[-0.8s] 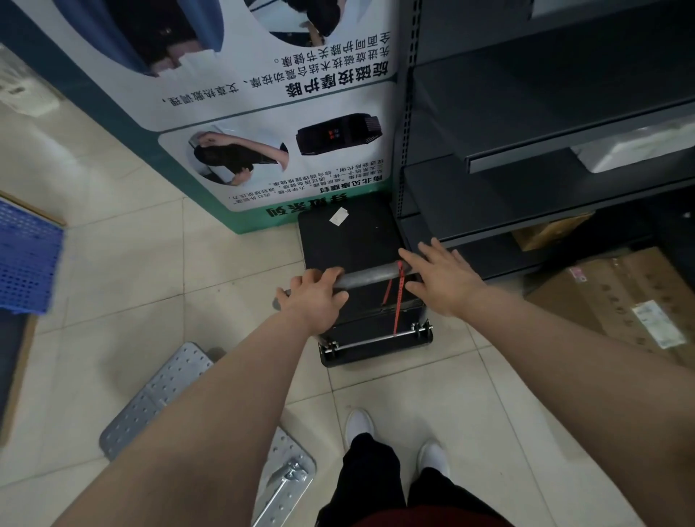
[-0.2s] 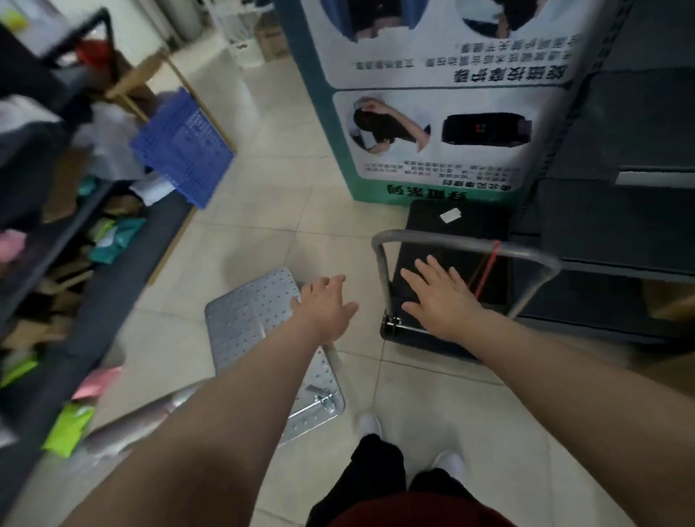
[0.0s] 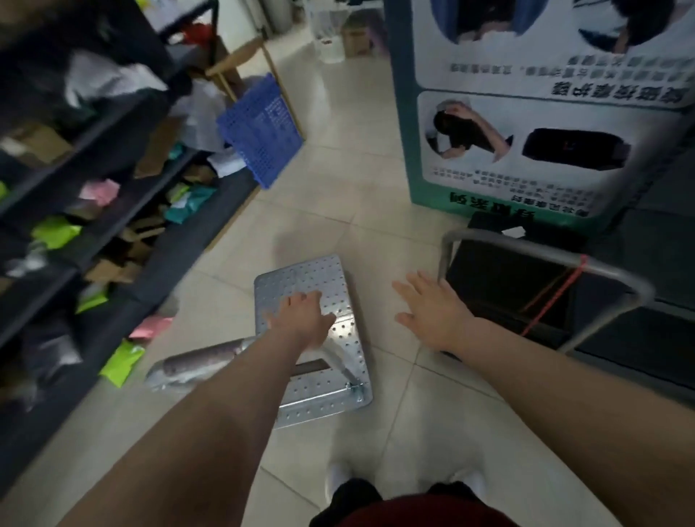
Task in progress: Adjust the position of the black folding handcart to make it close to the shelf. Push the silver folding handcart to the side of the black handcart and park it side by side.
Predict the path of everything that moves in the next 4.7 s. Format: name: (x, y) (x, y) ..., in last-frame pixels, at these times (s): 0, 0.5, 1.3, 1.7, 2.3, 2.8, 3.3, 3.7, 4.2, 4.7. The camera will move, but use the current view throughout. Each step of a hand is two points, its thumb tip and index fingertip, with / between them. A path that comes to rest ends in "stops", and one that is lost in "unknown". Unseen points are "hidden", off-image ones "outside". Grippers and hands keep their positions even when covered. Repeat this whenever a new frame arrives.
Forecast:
silver folding handcart: (315, 350) (200, 371) (233, 334) (253, 317) (235, 301) (245, 299) (289, 287) (312, 264) (327, 219) (334, 178)
left hand: (333, 312)/(317, 290) (182, 380)/(175, 346) (222, 355)/(225, 343) (244, 335)/(247, 325) (239, 315)/(242, 307) (247, 303)/(255, 294) (289, 291)/(291, 284) (299, 264)/(306, 255) (318, 225)/(322, 220) (328, 191)/(330, 186)
right hand: (397, 311)/(395, 278) (251, 354)/(259, 324) (267, 336)/(279, 334) (291, 320)/(300, 317) (280, 320)/(286, 318) (286, 318)/(297, 314) (332, 296)/(344, 290) (343, 267)/(353, 264) (358, 228)/(367, 226) (365, 196)/(374, 197)

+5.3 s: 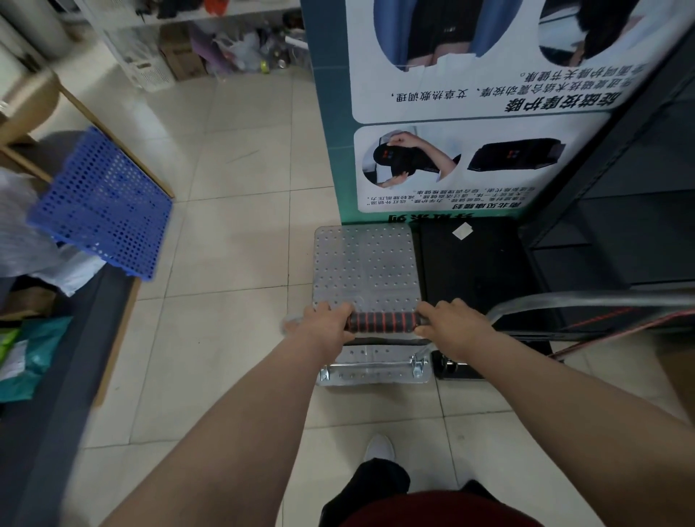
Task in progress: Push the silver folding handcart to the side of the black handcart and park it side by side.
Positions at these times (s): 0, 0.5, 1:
left hand: (352, 331)/(347, 318) (358, 316)/(360, 305) (362, 298)/(368, 287)
right hand: (417, 326)/(420, 320) (424, 312)/(427, 308) (434, 285)/(436, 279)

